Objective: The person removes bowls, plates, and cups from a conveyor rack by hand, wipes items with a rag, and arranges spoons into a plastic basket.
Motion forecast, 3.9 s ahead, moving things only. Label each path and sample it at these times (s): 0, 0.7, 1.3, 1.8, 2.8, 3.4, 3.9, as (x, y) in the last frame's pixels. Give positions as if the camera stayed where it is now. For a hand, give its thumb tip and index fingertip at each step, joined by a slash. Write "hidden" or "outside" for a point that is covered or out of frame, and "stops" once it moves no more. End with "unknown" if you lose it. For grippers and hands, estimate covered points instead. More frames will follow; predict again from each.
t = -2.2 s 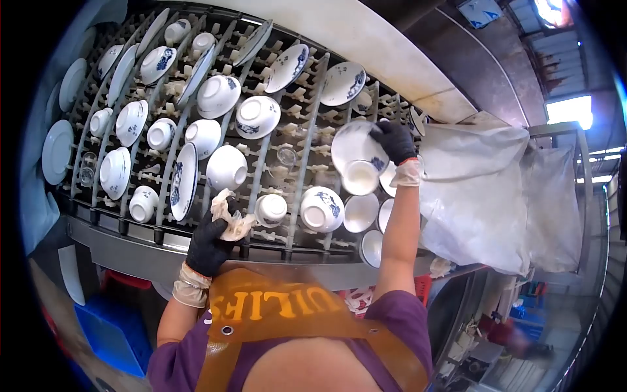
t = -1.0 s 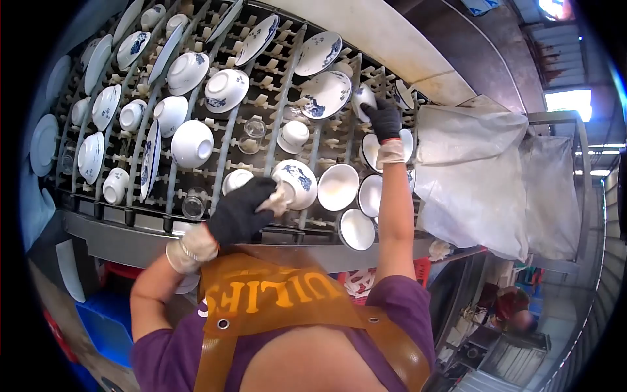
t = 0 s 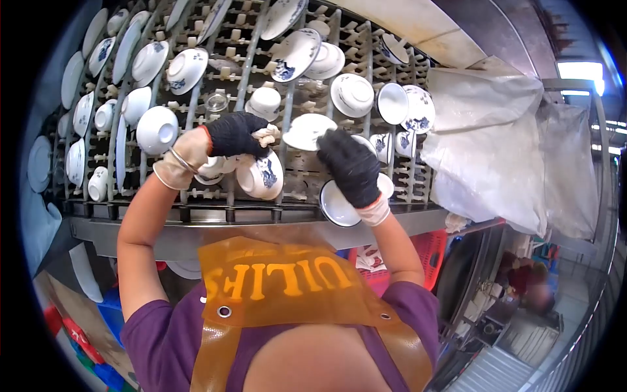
crumpled white rag: (266, 135) (326, 219) (327, 93) (333, 96) (401, 77) (388, 61) (389, 76)
blue-patterned white bowl: (352, 95) (352, 95) (352, 95) (352, 95) (392, 94) (384, 79) (379, 83)
blue-patterned white bowl: (310, 132) (314, 166) stops
blue-patterned white bowl: (339, 204) (344, 203) (320, 122) (315, 119) (361, 98) stops
white teacup: (384, 186) (384, 186) (382, 195) (371, 178) stops
white teacup: (380, 147) (382, 147) (392, 154) (390, 149) (375, 144) stops
blue-patterned white plate: (416, 109) (416, 109) (416, 109) (416, 109) (425, 107) (403, 117) (403, 117)
small blue-patterned bowl: (394, 49) (394, 49) (394, 49) (394, 49) (394, 49) (391, 51) (407, 61)
white ceramic spoon: hidden hidden hidden (406, 51) (406, 51) (405, 56) (434, 94)
left hand: (263, 151)/(265, 140) (328, 216)/(323, 210) (333, 108)/(335, 106) (331, 101)/(333, 88) (403, 84)/(396, 78) (388, 61)/(391, 52) (390, 76)/(388, 68)
right hand: (325, 157)/(322, 142) (379, 154)/(392, 137) (379, 205)/(382, 190) (382, 159)/(395, 140) (439, 107)/(441, 99) (404, 68)/(399, 57) (427, 103)/(428, 93)

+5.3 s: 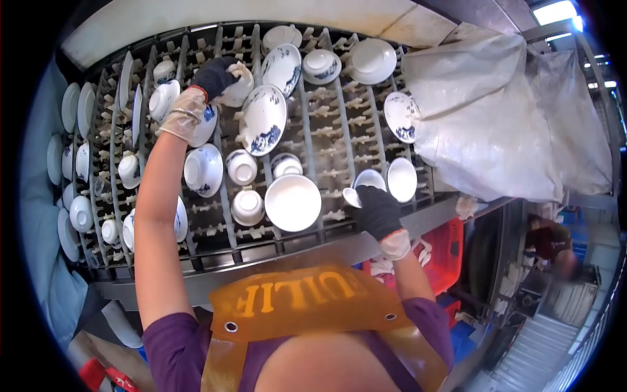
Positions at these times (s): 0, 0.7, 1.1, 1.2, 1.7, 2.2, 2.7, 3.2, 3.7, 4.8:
crumpled white rag: (237, 71) (258, 124) (292, 150) (299, 158) (306, 192) (273, 222) (280, 225) (317, 222) (367, 202) (370, 212)
white ceramic spoon: (352, 197) (310, 230) (393, 184) (395, 182) (425, 124) (410, 90) (389, 45) (457, 148) hidden hidden
blue-patterned white bowl: (293, 203) (300, 196) (341, 201) stops
blue-patterned white bowl: (369, 184) (331, 145) stops
blue-patterned white bowl: (402, 179) (402, 179) (403, 172) (404, 170) (370, 172) stops
blue-patterned white plate: (402, 117) (402, 117) (402, 117) (402, 117) (398, 112) (370, 124) (362, 121) stops
blue-patterned white plate: (371, 61) (371, 61) (371, 61) (371, 61) (371, 61) (371, 61) (371, 44) (365, 60) stops
blue-patterned white bowl: hidden hidden hidden hidden hidden hidden hidden hidden (463, 176) (396, 177)
blue-patterned white plate: hidden hidden hidden hidden hidden hidden hidden (430, 144) (430, 144) (431, 127)
left hand: (240, 76)/(238, 63) (262, 136)/(265, 123) (291, 164)/(299, 149) (299, 168)/(303, 153) (310, 201)/(317, 191) (279, 227)/(280, 215) (287, 228)/(286, 215) (324, 224)/(324, 213) (369, 208)/(371, 196) (376, 214)/(373, 205)
right hand: (349, 204)/(359, 184) (312, 226)/(315, 217) (386, 188)/(397, 181) (389, 186)/(398, 180) (411, 127)/(419, 129) (399, 95)/(403, 89) (394, 47)/(393, 43) (454, 150)/(455, 142) (454, 192)/(464, 188) (442, 137)/(441, 128)

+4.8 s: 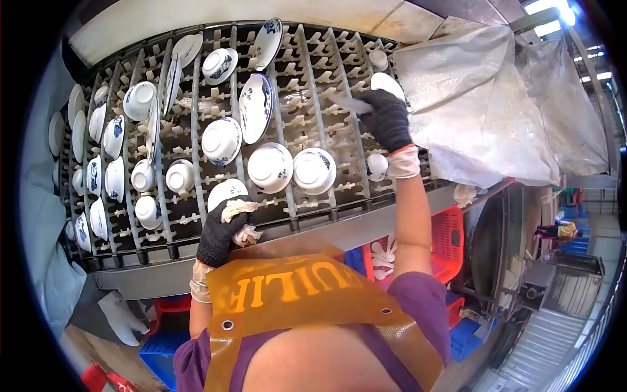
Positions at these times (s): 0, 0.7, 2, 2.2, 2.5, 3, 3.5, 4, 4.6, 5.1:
crumpled white rag: (240, 216) (244, 217) (215, 225) (216, 235) (234, 257) (203, 290) (213, 295) (185, 288) (324, 210) (351, 192)
blue-patterned white plate: (351, 103) (312, 105) stops
white teacup: hidden (411, 109) (411, 109) (411, 109) (411, 109) (410, 111) (382, 113) (370, 126) stops
blue-patterned white bowl: hidden hidden hidden hidden (431, 117) (431, 117) (431, 117) (428, 112) (442, 125) (428, 108)
left hand: (246, 218)/(248, 206) (250, 221)/(249, 207) (220, 230)/(214, 216) (223, 240)/(216, 227) (236, 255)/(234, 245) (200, 301)/(197, 289) (215, 293)/(209, 291) (191, 282)/(182, 281) (319, 218)/(317, 199) (355, 201)/(344, 180)
right hand: (364, 112)/(361, 101) (386, 72)/(388, 69) (298, 219)/(292, 214) (269, 229)/(260, 225) (274, 233)/(269, 229) (385, 124)/(394, 112) (392, 120)/(394, 107) (425, 117)/(436, 108) (402, 136)/(401, 126) (423, 123)/(426, 117)

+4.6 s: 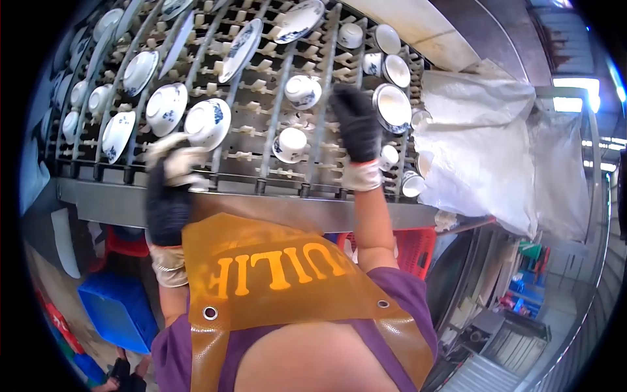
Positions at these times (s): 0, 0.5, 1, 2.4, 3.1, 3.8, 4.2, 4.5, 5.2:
crumpled white rag: (178, 159) (248, 161) (261, 161) (304, 73) (311, 82) (325, 79) (326, 150) (320, 166) (332, 166)
white teacup: (303, 91) (303, 91) (303, 91) (308, 76) (304, 89) (310, 84) stops
blue-patterned white bowl: (393, 105) (391, 101) (341, 139) stops
small blue-patterned bowl: (397, 71) (397, 71) (397, 71) (398, 66) (377, 72) stops
small blue-patterned bowl: (387, 39) (387, 39) (387, 39) (387, 39) (381, 35) (400, 66) stops
white teacup: hidden (421, 120) (421, 120) (421, 120) hidden hidden (417, 109) (393, 115) (393, 115)
blue-patterned white bowl: hidden hidden hidden hidden hidden hidden (422, 154) (423, 155) (418, 124)
left hand: (165, 165)/(176, 142) (247, 173)/(245, 145) (258, 173)/(260, 152) (309, 86)/(304, 66) (316, 88)/(314, 80) (331, 84)/(328, 75) (329, 148)/(323, 135) (321, 165)/(317, 153) (331, 177)/(331, 161)
right hand: (332, 104)/(335, 91) (379, 114)/(385, 109) (335, 112)/(337, 103) (380, 67)/(391, 61) (385, 47)/(388, 44) (419, 100)/(428, 94) (420, 106)/(425, 97) (417, 144)/(420, 132) (417, 183)/(418, 169)

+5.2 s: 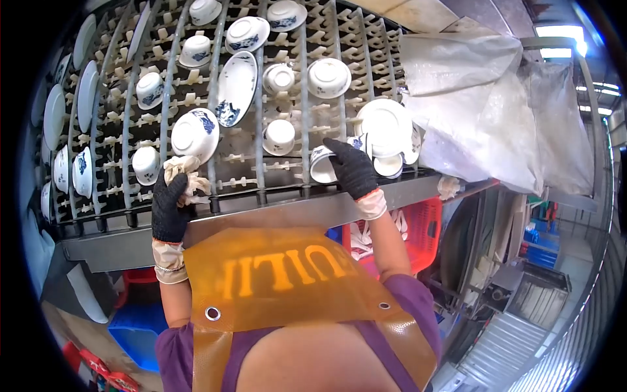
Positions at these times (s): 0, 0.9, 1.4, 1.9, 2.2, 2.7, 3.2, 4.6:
crumpled white rag: (185, 176) (213, 173) (231, 166) (245, 165) (252, 166) (265, 164) (276, 164) (332, 166)
white teacup: (324, 165) (326, 147) stops
blue-patterned white plate: (384, 126) (381, 127) (363, 50) (355, 32) stops
blue-patterned white plate: hidden hidden (400, 123) (394, 122) (384, 47) stops
white teacup: hidden hidden hidden hidden (417, 102) (396, 93) (377, 106) (377, 106)
small blue-patterned bowl: hidden hidden hidden hidden hidden hidden (427, 79) (397, 59)
left hand: (186, 189)/(183, 170) (211, 177)/(211, 162) (227, 165)/(231, 154) (244, 164)/(244, 153) (252, 165)/(248, 153) (268, 169)/(264, 154) (277, 165)/(277, 154) (333, 169)/(331, 156)
right hand: (333, 160)/(329, 140) (387, 103)/(398, 86) (377, 59)/(372, 54) (397, 106)/(398, 93) (416, 64)/(420, 60) (402, 90)/(406, 79) (429, 80)/(432, 76) (412, 155)/(411, 147)

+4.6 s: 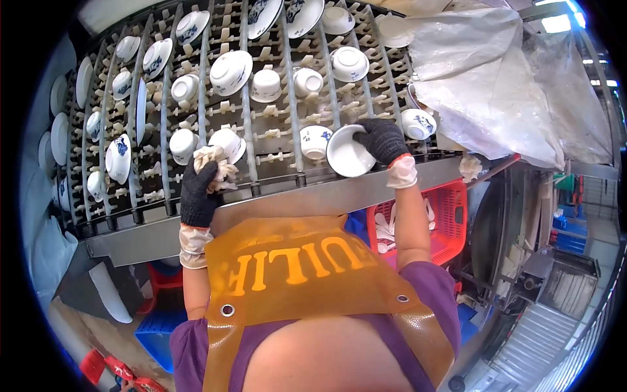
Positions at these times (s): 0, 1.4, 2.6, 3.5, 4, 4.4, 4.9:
crumpled white rag: (215, 167) (246, 153) (382, 159) (279, 183) (269, 196) (297, 186) (306, 187)
blue-patterned white bowl: (350, 150) (280, 141) stops
blue-patterned white bowl: hidden (357, 123) (352, 136) stops
brown food scrap: hidden (431, 105) (373, 171) (326, 201) (311, 206) (357, 180) (364, 186)
blue-patterned white bowl: hidden hidden (439, 123) (412, 135) stops
small blue-patterned bowl: hidden hidden (451, 84) (426, 73) (401, 77) stops
left hand: (213, 170)/(215, 156) (246, 169)/(241, 150) (385, 165)/(378, 158) (253, 217)/(275, 187) (246, 229)/(265, 213) (276, 218)/(296, 194) (289, 219)/(299, 186)
right hand: (355, 136)/(356, 125) (376, 118)/(383, 106) (416, 142)/(429, 118) (417, 85)/(420, 76) (400, 49)/(408, 47) (401, 26)/(397, 21) (433, 71)/(434, 61)

